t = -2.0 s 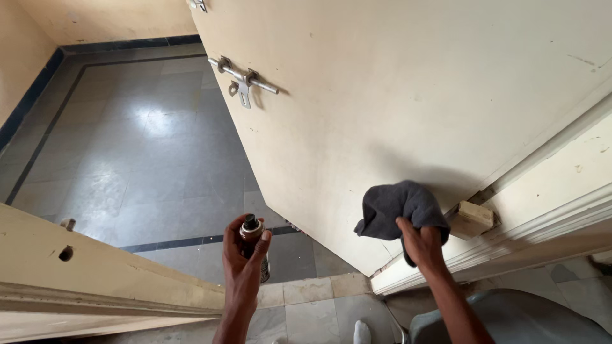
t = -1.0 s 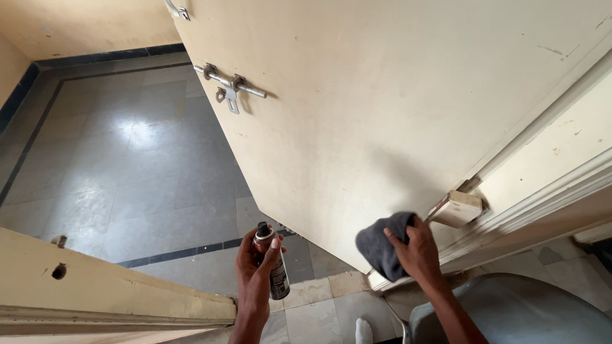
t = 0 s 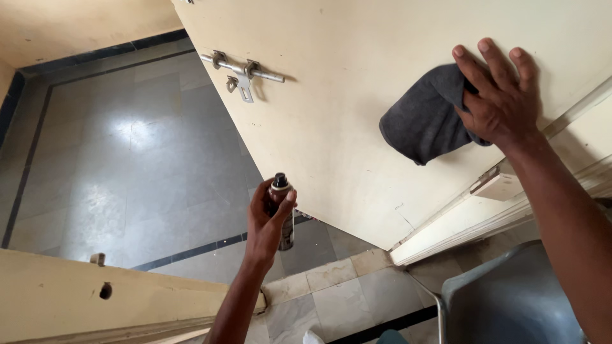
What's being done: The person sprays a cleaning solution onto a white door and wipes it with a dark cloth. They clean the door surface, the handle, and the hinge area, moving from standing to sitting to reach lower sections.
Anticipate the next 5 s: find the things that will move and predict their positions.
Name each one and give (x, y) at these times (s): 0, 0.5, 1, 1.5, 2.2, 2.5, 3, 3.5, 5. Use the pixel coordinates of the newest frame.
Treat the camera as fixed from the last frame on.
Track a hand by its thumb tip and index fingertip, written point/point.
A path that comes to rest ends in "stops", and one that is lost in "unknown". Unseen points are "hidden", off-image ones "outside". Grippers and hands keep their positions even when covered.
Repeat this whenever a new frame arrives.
dark spray can: (282, 210) (289, 148) (293, 129) (300, 121) (326, 105) (351, 54) (361, 44) (359, 47) (351, 47)
dark grey cloth: (433, 115) (423, 136) (419, 137) (418, 137) (422, 146) (423, 145) (424, 149) (509, 86) outside
cream-white door: (368, 86) (366, 86) (375, 85) (375, 84) (371, 74) (367, 62) (380, 53) (388, 59) (382, 33)
left hand: (293, 195)/(284, 184) (297, 137)/(291, 127) (294, 99)/(301, 110) (301, 91)/(308, 100) (325, 67)/(334, 89) (358, 22)/(362, 32) (376, 31)/(371, 31) (375, 38)/(367, 35) (365, 36)/(359, 40)
right hand: (451, 93)/(466, 94) (442, 115)/(457, 116) (433, 116)/(450, 122) (437, 117)/(451, 124) (446, 125)/(455, 132) (446, 130)/(460, 137) (446, 135)/(457, 142) (581, 44)/(584, 21) outside

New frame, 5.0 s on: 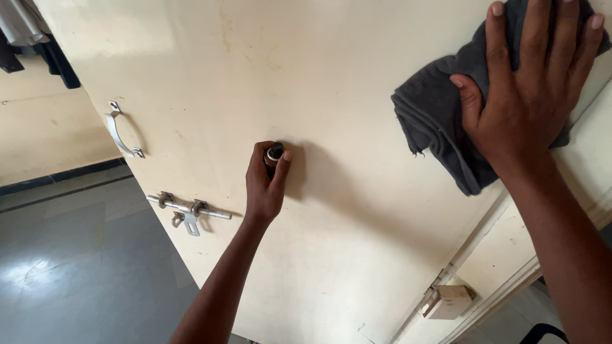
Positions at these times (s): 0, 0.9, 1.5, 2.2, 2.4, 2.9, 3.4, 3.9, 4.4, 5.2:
dark spray can: (274, 162) (275, 159) (277, 167) (262, 196) (262, 196) (256, 198) (257, 197) (241, 191) (236, 178) (225, 176)
dark grey cloth: (473, 105) (450, 131) (446, 138) (343, 219) (340, 218) (331, 224) (332, 218) (356, 220) (349, 201) (356, 210)
cream-white door: (301, 158) (299, 164) (300, 170) (305, 150) (305, 148) (302, 150) (298, 146) (295, 151) (298, 147) (280, 161)
left hand: (286, 151)/(281, 154) (288, 150)/(283, 150) (293, 156)/(283, 153) (260, 172)/(265, 175) (259, 171)/(265, 174) (253, 175)/(259, 179) (257, 172)/(262, 174) (237, 162)/(245, 165) (235, 158)/(242, 159) (219, 140)/(233, 158)
right hand: (456, 73)/(496, 11) (453, 111)/(470, 64) (441, 116)/(459, 66) (319, 221)/(314, 195) (315, 222)/(308, 198) (312, 227)/(295, 207) (318, 217)/(302, 200) (346, 209)/(338, 195) (338, 194)/(331, 184) (337, 216)/(322, 193)

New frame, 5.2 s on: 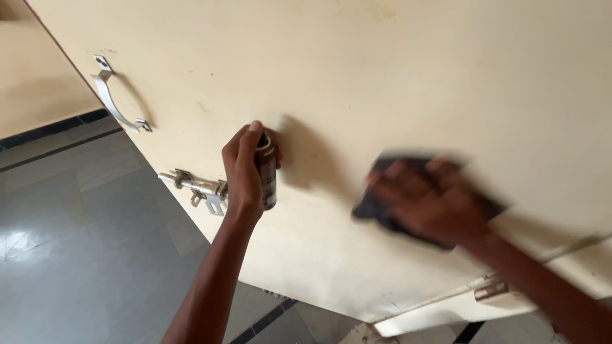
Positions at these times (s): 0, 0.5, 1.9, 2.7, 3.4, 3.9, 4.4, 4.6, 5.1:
dark spray can: (266, 170) (265, 170) (280, 163) (281, 159) (283, 157) (272, 146) (278, 146) (282, 148) (287, 141)
dark grey cloth: (421, 198) hidden (592, 114) (591, 107) (495, 158) (566, 68) (520, 113) (490, 141) (582, 153)
cream-white door: (330, 143) (316, 143) (340, 145) (341, 134) (321, 136) (330, 137) (326, 134) (325, 131) (333, 138)
left hand: (254, 122)/(272, 145) (251, 128)/(264, 140) (263, 125)/(276, 135) (267, 123)/(280, 131) (268, 115)/(285, 126) (301, 140)/(280, 122) (305, 149)/(288, 120) (307, 151)/(291, 126) (309, 148)/(293, 127)

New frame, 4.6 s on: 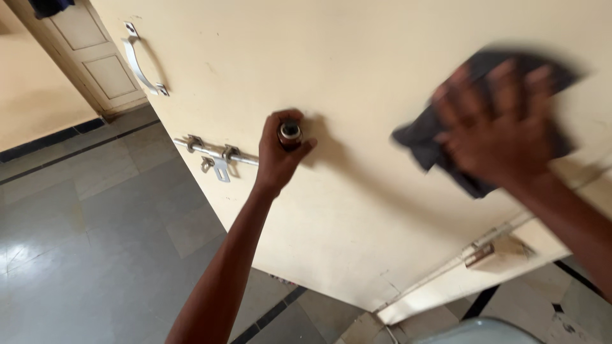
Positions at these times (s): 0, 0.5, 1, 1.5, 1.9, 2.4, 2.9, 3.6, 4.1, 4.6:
dark spray can: (290, 140) (295, 133) (298, 131) (302, 138) (328, 166) (329, 189) (374, 200) (402, 229) (443, 252) (465, 264)
dark grey cloth: (483, 119) (571, 124) (517, 185) (523, 193) (501, 201) (494, 197) outside (593, 203) outside outside
cream-white door: (330, 124) (348, 142) (365, 137) (385, 131) (391, 142) (405, 130) outside stops
left hand: (313, 141)/(298, 118) (315, 139)/(300, 120) (319, 136)/(305, 118) (327, 138)/(314, 128) (351, 163)/(338, 158) (335, 167)/(330, 168) (362, 166)/(377, 165) (394, 196)/(404, 183) (466, 211)/(459, 207) (479, 233)/(474, 225)
right hand: (435, 143)/(437, 95) (521, 136)/(537, 85) (476, 185)/(492, 150) (479, 194)/(491, 162) (464, 202)/(467, 176) (456, 199)/(456, 180) (556, 128)/(579, 68) (538, 222)/(525, 173) outside/(610, 195) outside

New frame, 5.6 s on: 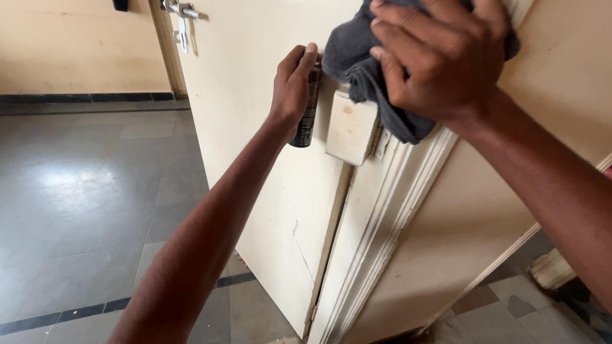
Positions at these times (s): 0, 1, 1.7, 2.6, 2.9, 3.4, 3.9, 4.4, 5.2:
dark spray can: (307, 103) (308, 154) (311, 115) (337, 119) (340, 113) (334, 121) (322, 159) (315, 163) (331, 145)
dark grey cloth: (402, 62) (392, 119) (415, 80) (439, 59) (444, 59) (417, 103) (415, 52) (412, 17) (433, 79)
left hand: (310, 48)/(324, 69) (326, 92)/(330, 115) (345, 114)/(323, 114) (379, 121)/(348, 123) (386, 121)/(351, 119) (373, 112)/(347, 119) (367, 125)/(338, 135) (362, 126)/(335, 135) (332, 98)/(341, 104)
right hand: (394, 47)/(387, 32) (380, 133)/(366, 128) (393, 111)/(381, 85) (418, 86)/(408, 62) (432, 86)/(416, 49) (392, 138)/(396, 103) (396, 109)/(400, 66) (409, 59)/(416, 3) (412, 113)/(408, 71)

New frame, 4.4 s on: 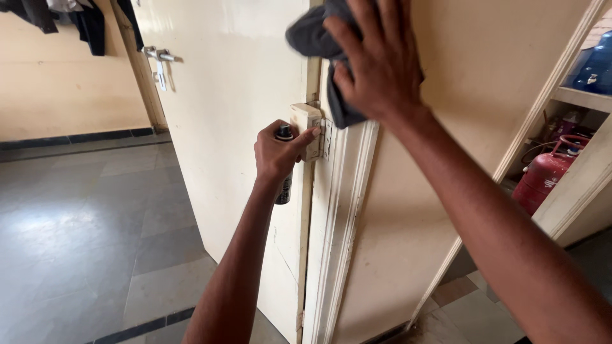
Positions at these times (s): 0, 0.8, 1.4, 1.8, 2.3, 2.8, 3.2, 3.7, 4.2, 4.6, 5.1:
dark spray can: (284, 164) (294, 148) (289, 167) (293, 160) (298, 173) (291, 213) (286, 198) (279, 191) (285, 164) (285, 166) (287, 160)
dark grey cloth: (339, 53) (360, 94) (357, 127) (361, 130) (361, 81) (337, 199) (345, 97) (342, 154) (341, 132) (347, 100) (326, 214)
left hand: (317, 133)/(299, 141) (290, 112)/(299, 117) (275, 118)/(297, 141) (277, 114)/(301, 137) (304, 126)/(312, 151) (298, 165)/(306, 184) (284, 152)/(294, 176) (275, 143)/(289, 153) (292, 115)/(304, 104) (292, 124)/(300, 106) (296, 119)/(308, 104)
right hand: (344, 81)/(339, 44) (351, 120)/(340, 89) (352, 149)/(343, 125) (353, 158)/(346, 133) (359, 107)/(355, 82) (334, 216)/(326, 200) (342, 131)/(336, 105) (348, 164)/(336, 152) (335, 162)/(333, 135) (347, 136)/(341, 107) (321, 231)/(312, 214)

